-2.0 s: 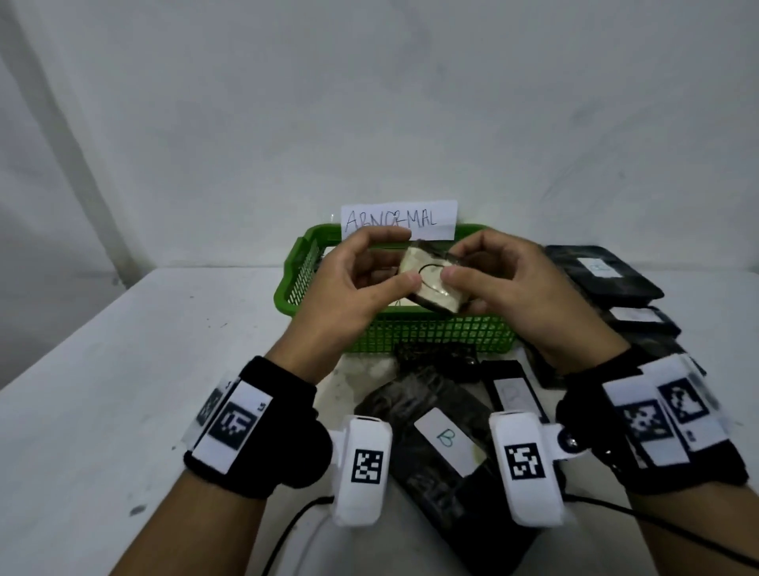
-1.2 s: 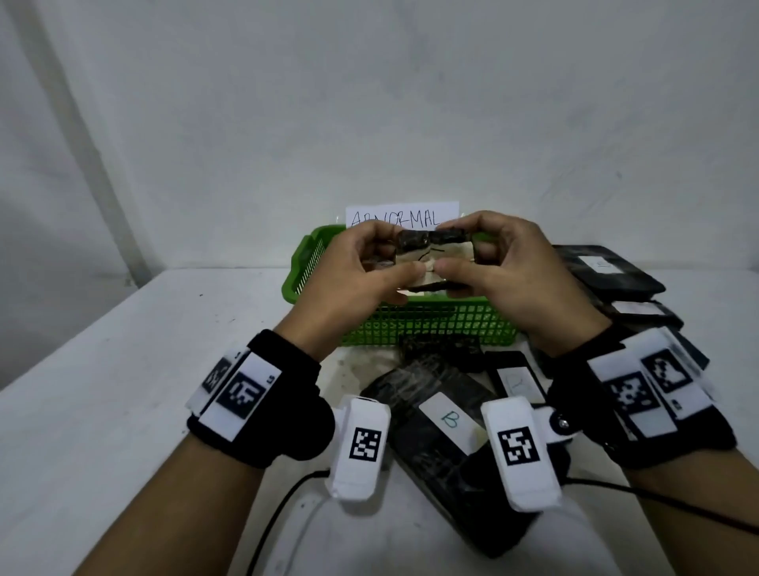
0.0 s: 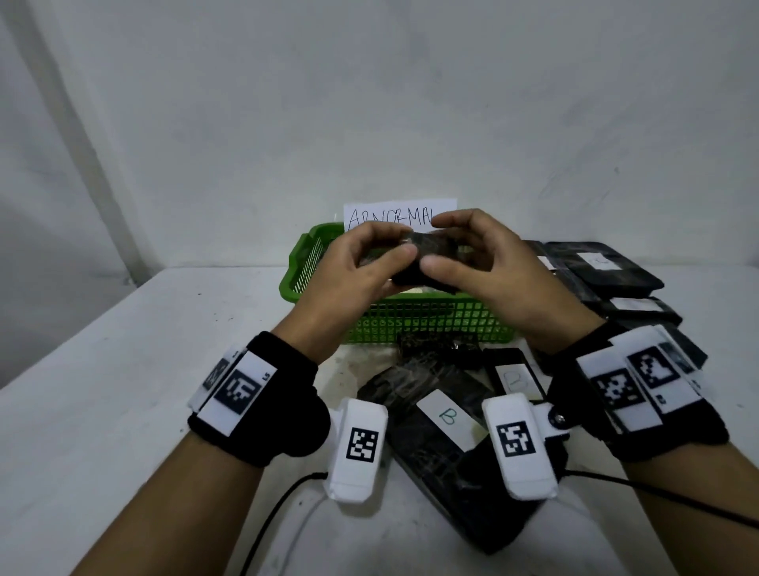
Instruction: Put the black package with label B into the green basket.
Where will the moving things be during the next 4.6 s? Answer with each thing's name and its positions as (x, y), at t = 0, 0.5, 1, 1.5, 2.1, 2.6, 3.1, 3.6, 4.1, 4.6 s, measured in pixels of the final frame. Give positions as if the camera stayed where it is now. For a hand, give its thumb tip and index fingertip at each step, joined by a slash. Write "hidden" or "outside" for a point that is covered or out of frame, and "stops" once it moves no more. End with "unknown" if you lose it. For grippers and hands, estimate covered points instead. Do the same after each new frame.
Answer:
small black package with cream label C: (425, 258) (441, 250) (435, 248) (438, 245) (437, 257) (437, 252) (427, 250) (439, 260) (449, 263) (442, 266)
left hand: (408, 246)/(412, 235) (428, 238)/(427, 218) (414, 265)/(416, 235) (425, 261)/(417, 216) (403, 253)/(406, 226) (406, 237)/(421, 230) (417, 248)/(414, 241) (430, 285)/(427, 238) (425, 289)/(438, 235) (430, 276)/(423, 239)
right hand: (419, 258)/(429, 228) (443, 261)/(449, 221) (446, 252)/(447, 223) (437, 261)/(441, 220) (442, 242)/(449, 225) (439, 263)/(440, 225) (430, 269)/(427, 211) (433, 267)/(436, 238) (448, 260)/(448, 226) (437, 255)/(434, 226)

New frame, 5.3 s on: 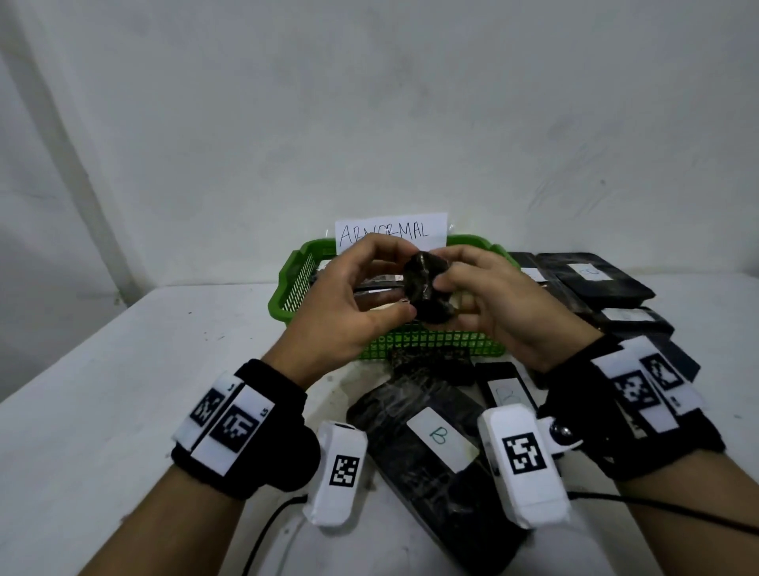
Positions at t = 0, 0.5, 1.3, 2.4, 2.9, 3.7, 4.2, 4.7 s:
small black package with cream label C: (428, 286) (419, 273) (452, 280) (441, 291) stops
large black package with label B: (444, 464) (444, 464) (444, 464) (444, 464) (444, 464) (444, 464) (444, 464) (433, 381)
left hand: (413, 309)/(417, 263) (390, 269)/(397, 244) (399, 260)/(406, 269) (414, 287)/(404, 309) (410, 285)/(405, 305) (402, 260)/(407, 272) (437, 359)/(411, 359) (384, 365)/(361, 347)
right hand: (426, 283)/(418, 263) (435, 298)/(418, 249) (451, 269)/(447, 264) (438, 289)/(433, 278) (431, 275)/(443, 276) (428, 246)/(441, 257) (443, 338)/(482, 347) (459, 359)/(486, 311)

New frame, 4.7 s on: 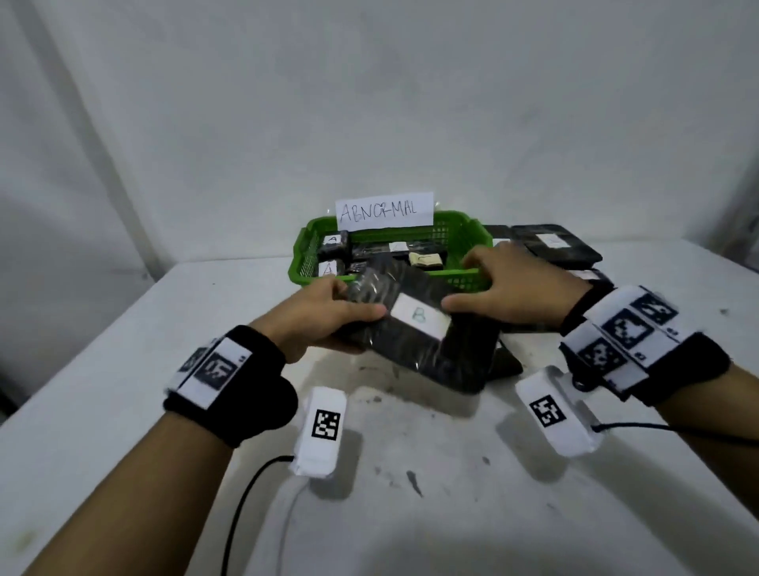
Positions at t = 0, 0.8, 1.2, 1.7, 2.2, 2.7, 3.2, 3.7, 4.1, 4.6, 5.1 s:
large black package with label B: (420, 323) (384, 224) (400, 225) (414, 226) (404, 228) (393, 228) (408, 230) (406, 229) (396, 235) (399, 225) (402, 212)
left hand: (385, 309)/(367, 298) (360, 226)/(347, 214) (377, 223)/(363, 208) (372, 209)/(376, 212) (384, 222)/(369, 214) (370, 243)/(355, 212) (376, 232)/(357, 221) (376, 216)/(364, 211) (367, 222)/(356, 219) (373, 238)/(334, 198) (321, 204)/(356, 205)
right hand: (438, 303)/(459, 271) (404, 220)/(406, 217) (421, 220)/(429, 207) (445, 192)/(442, 196) (417, 225)/(437, 210) (445, 207)/(436, 211) (429, 230)/(435, 213) (432, 210)/(437, 202) (412, 221)/(429, 216) (428, 223)/(436, 204) (435, 216)/(452, 192)

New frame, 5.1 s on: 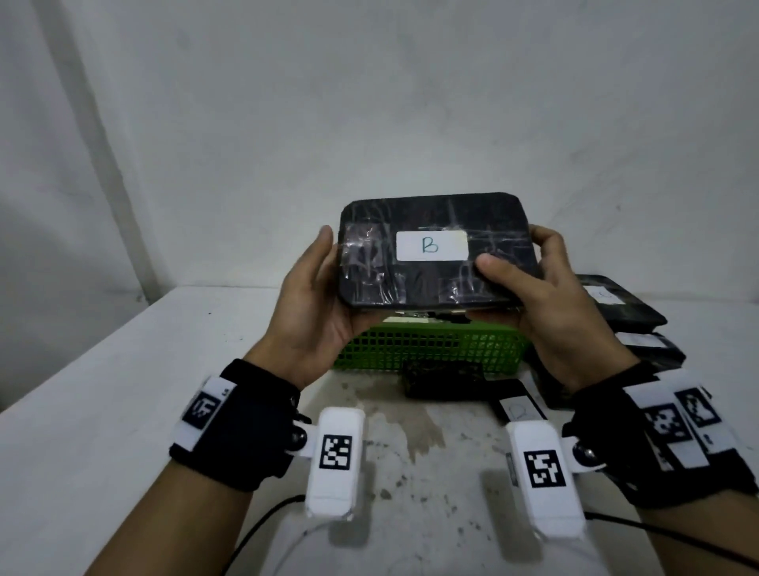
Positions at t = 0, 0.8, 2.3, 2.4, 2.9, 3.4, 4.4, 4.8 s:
large black package with label B: (435, 251) (438, 270) (478, 297) (471, 298) (465, 280) (447, 274) (440, 250) (413, 235)
left hand: (337, 234)/(380, 238) (408, 250)/(419, 253) (436, 376)/(442, 261) (427, 374)/(441, 258) (405, 308)/(431, 238) (421, 309)/(426, 259) (429, 331)/(412, 209) (433, 298)/(413, 228)
right hand: (480, 260)/(500, 230) (436, 317)/(463, 201) (544, 218)/(466, 231) (503, 249)/(459, 241) (451, 296)/(464, 214) (455, 256)/(451, 235) (458, 253)/(462, 178) (454, 241)/(458, 185)

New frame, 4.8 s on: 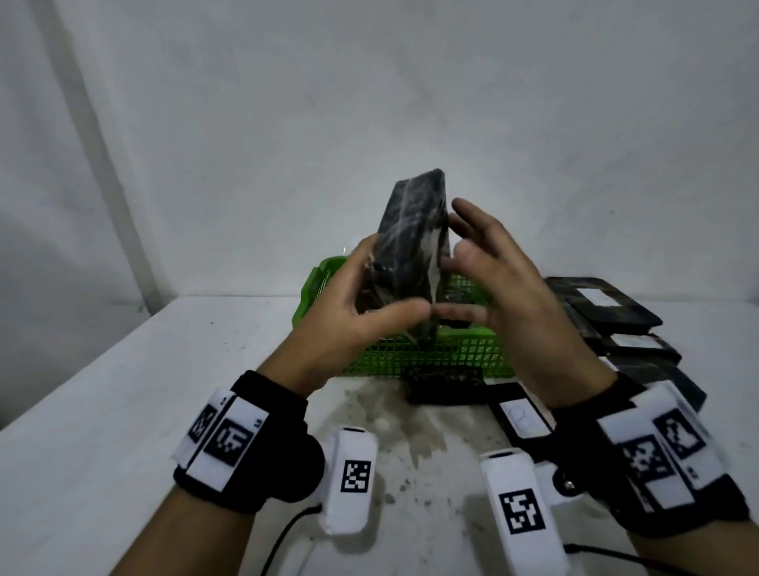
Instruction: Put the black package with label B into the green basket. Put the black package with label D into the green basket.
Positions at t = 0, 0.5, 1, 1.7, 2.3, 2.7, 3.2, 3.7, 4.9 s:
large black package with label B: (412, 247) (464, 245) (710, 422) (696, 446) stops
slim black package with label D: (523, 417) (523, 417) (523, 417) (531, 429) (521, 439) (493, 334) (399, 277) (414, 296) (425, 307)
left hand: (432, 306)/(412, 238) (407, 265)/(386, 251) (632, 404)/(581, 378) (540, 454)/(534, 414) (478, 412)/(472, 420) (455, 337)/(466, 358) (365, 286)/(372, 276) (393, 298)/(392, 285) (400, 311)/(391, 299)
right hand: (451, 251)/(454, 196) (490, 269)/(548, 227) (725, 405)/outside (607, 404)/(626, 375) (498, 444)/(524, 410) (470, 312)/(473, 327) (425, 276)/(429, 265) (418, 296)/(430, 285) (419, 319)/(430, 278)

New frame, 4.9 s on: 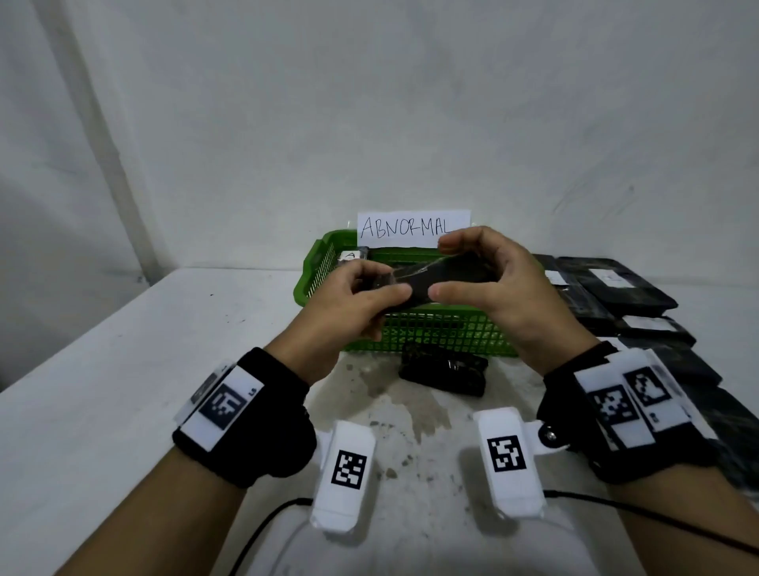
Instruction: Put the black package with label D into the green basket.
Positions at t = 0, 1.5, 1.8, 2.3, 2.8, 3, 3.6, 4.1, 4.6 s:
slim black package with label D: (434, 280) (420, 279) (423, 293) (426, 287) (407, 301) (411, 308) (414, 298) (435, 289) (430, 277)
left hand: (408, 283)/(398, 271) (401, 280)/(389, 254) (406, 287)/(399, 264) (388, 255)/(405, 262) (410, 254)/(426, 266) (417, 260)/(433, 275) (412, 284)/(418, 266) (425, 316)/(434, 261) (434, 318)/(431, 248)
right hand: (428, 292)/(441, 248) (424, 305)/(426, 263) (424, 289)/(436, 268) (433, 279)/(444, 262) (412, 282)/(414, 239) (407, 336)/(393, 256) (408, 339)/(418, 236) (443, 281)/(441, 229) (465, 238)/(427, 232)

